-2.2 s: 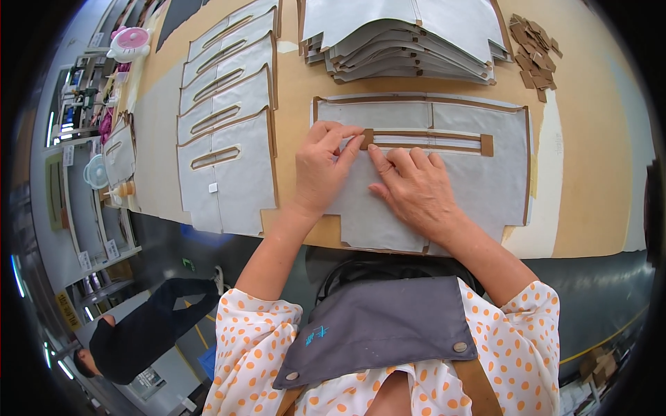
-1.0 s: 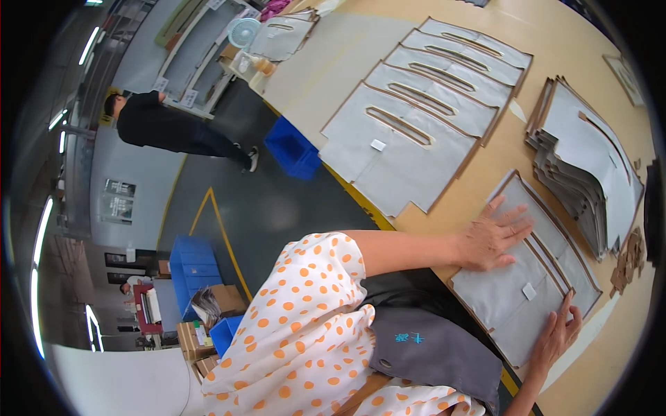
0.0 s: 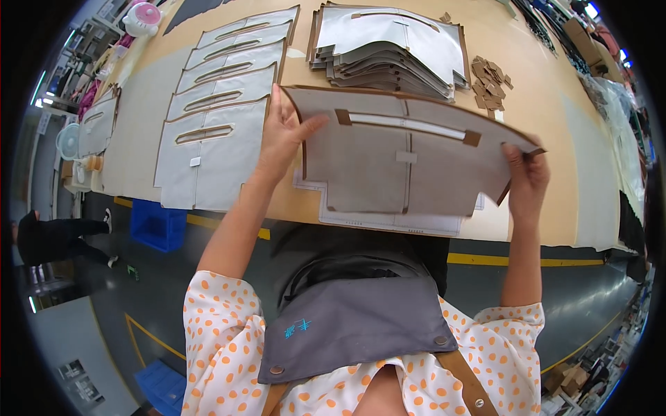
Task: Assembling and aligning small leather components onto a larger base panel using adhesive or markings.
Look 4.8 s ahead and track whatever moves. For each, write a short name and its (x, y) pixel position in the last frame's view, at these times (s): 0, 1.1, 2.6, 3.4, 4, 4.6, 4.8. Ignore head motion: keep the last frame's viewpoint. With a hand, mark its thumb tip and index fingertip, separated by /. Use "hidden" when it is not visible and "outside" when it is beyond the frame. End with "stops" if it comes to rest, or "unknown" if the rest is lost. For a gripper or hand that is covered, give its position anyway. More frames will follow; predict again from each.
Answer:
grey and brown slotted leather panel: (406, 149) (392, 168) (400, 33) stops
grey and brown slotted leather panel: (202, 153) (202, 153) (202, 155) (310, 140) (397, 161) stops
left hand: (320, 114)/(296, 86) (299, 202)/(334, 185) unknown
right hand: (506, 144)/(508, 134) (471, 219)/(450, 197) (269, 118)/(267, 96) (420, 94)/(417, 93) (479, 154)/(487, 138) stops

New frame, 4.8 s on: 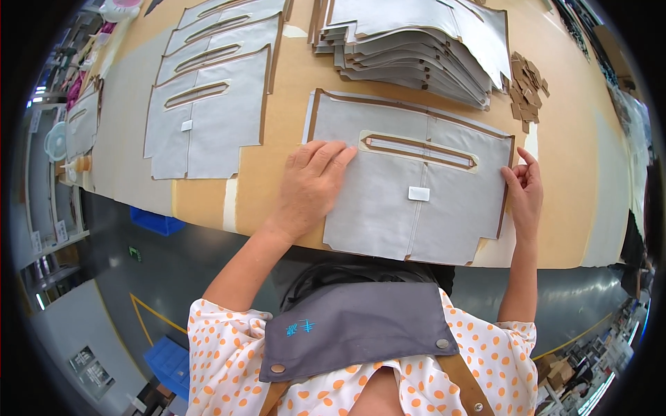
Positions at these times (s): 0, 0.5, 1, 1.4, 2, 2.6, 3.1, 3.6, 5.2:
bunch of small brown leather tabs: hidden hidden hidden hidden (527, 74) (560, 82) (417, 193) (416, 206) (423, 240)
left hand: (339, 170)/(353, 149) (332, 170)/(347, 150) (331, 170)/(348, 149) (329, 170)/(346, 150) (325, 173)/(344, 147) (342, 170)/(350, 137) (414, 155)/(448, 149) (413, 178)/(445, 169) (451, 219)/(456, 214)
right hand: (505, 169)/(517, 149) (503, 169)/(515, 152) (498, 177)/(510, 159) (500, 176)/(502, 164) (525, 76)/(528, 67) (561, 81)/(555, 81) (435, 204)/(425, 194) (433, 225)/(431, 212) (484, 224)/(482, 221)

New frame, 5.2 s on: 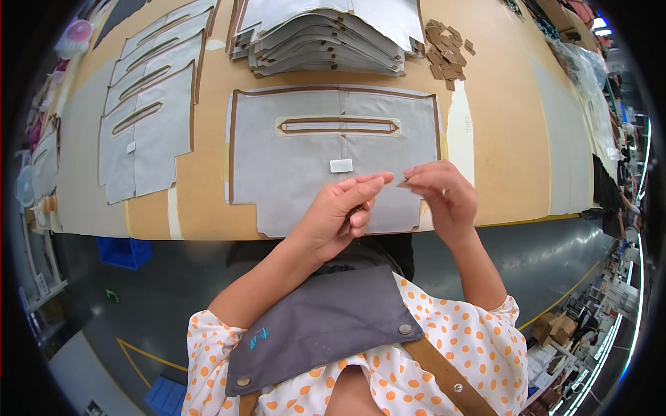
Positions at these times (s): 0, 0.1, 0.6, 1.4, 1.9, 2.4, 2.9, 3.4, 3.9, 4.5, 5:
small brown leather tab: (404, 183) (427, 150) (414, 130) (404, 124) (397, 130) stops
left hand: (376, 183)/(384, 179) (362, 166)/(370, 161) (378, 167)/(383, 159) (369, 170)/(386, 152) (369, 171)/(387, 153) (370, 173)/(387, 155) (371, 171)/(387, 154) (373, 170)/(388, 154) (373, 171)/(388, 154) (377, 171)/(387, 157) (379, 138)/(384, 125)
right hand: (415, 181)/(409, 177) (432, 151)/(425, 145) (426, 125)/(424, 127) (413, 118)/(413, 125) (404, 122)/(408, 129) (401, 123)/(405, 129) (401, 122)/(404, 129) (401, 121)/(406, 128) (401, 122)/(408, 129) (402, 123)/(409, 128) (414, 138)/(414, 118)

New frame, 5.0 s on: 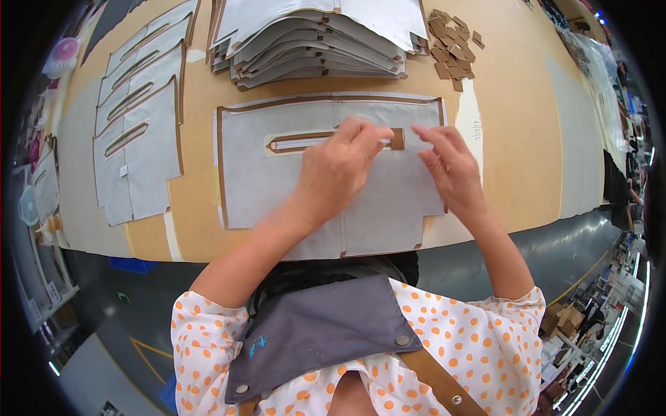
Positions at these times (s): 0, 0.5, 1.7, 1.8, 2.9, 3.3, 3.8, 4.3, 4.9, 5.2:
bunch of small brown leather tabs: hidden hidden (361, 183) (341, 198) (228, 161) (226, 154) (229, 153) (235, 148) stops
small brown leather tab: hidden hidden hidden (371, 232) (265, 157) (265, 153) (267, 153) (273, 149) stops
left hand: (380, 151)/(386, 136) (399, 130)/(379, 121) (357, 154)/(376, 143) (337, 169)/(356, 156) (256, 154)/(255, 154) (256, 148)/(254, 150) (257, 148)/(254, 150) (263, 144)/(260, 145) stops
right hand: (419, 149)/(419, 125) (396, 178)/(397, 145) (376, 223)/(370, 217) (381, 236)/(377, 232) (315, 190)/(302, 167) (317, 190)/(304, 168) (323, 191)/(305, 169) stops

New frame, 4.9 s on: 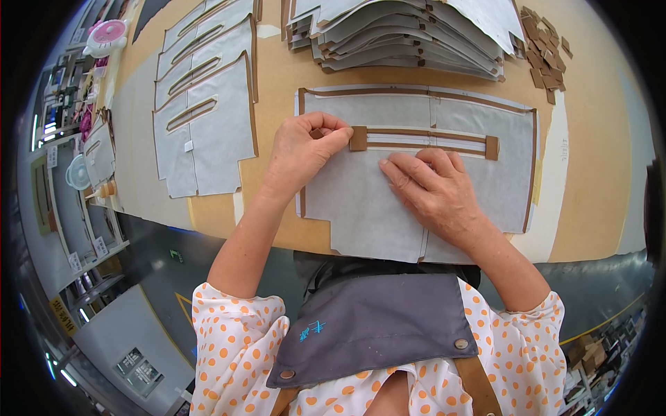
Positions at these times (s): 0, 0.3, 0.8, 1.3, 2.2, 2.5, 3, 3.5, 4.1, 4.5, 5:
grey and brown slotted leather panel: (428, 170) (428, 170) (428, 170) (428, 170) (428, 170) (428, 170) (428, 170) (428, 170) (428, 170) (428, 170) (427, 153)
left hand: (347, 132)/(342, 133) (348, 131)/(342, 133) (348, 130)/(342, 132) (347, 130)/(342, 133) (357, 127)/(341, 129) (336, 137)/(334, 119) (361, 163)/(359, 127) (364, 171)/(359, 130) (360, 164)/(357, 124) (359, 157)/(356, 120) (367, 152)/(358, 113)
right hand: (407, 191)/(393, 166) (408, 190)/(393, 166) (398, 189)/(394, 162) (369, 196)/(366, 152) (371, 190)/(368, 151) (455, 180)/(462, 139) (479, 179)/(491, 142) (479, 183)/(490, 146) (476, 176)/(491, 140) (474, 174)/(488, 141) (535, 108)/(535, 99)

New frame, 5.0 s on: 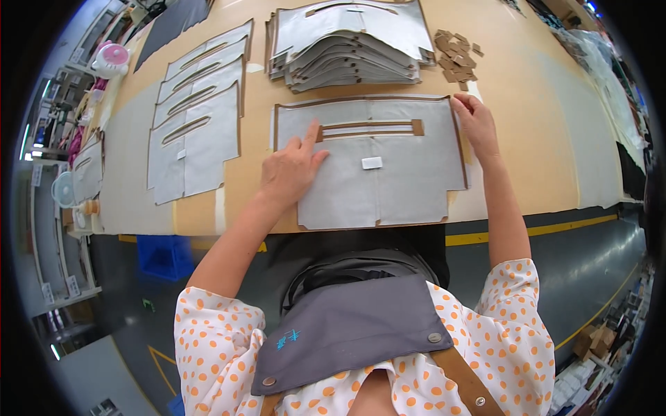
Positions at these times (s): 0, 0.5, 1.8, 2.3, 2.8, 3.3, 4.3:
grey and brown slotted leather panel: (371, 154) (369, 152) (336, 32) (344, 23) stops
grey and brown slotted leather panel: (187, 146) (187, 146) (187, 146) (187, 146) (187, 147) (180, 159) (368, 155)
left hand: (322, 153)/(314, 123) (323, 152)/(316, 128) (242, 19)/(245, 21) outside/(120, 408) outside/(129, 400) (106, 352)/(106, 337) (286, 164)/(307, 144)
right hand: (452, 100)/(454, 96) (446, 103)/(448, 106) (413, 7)/(425, 3) (262, 98)/(257, 89) (226, 94)/(240, 87) (251, 112)/(252, 100) (454, 134)/(458, 119)

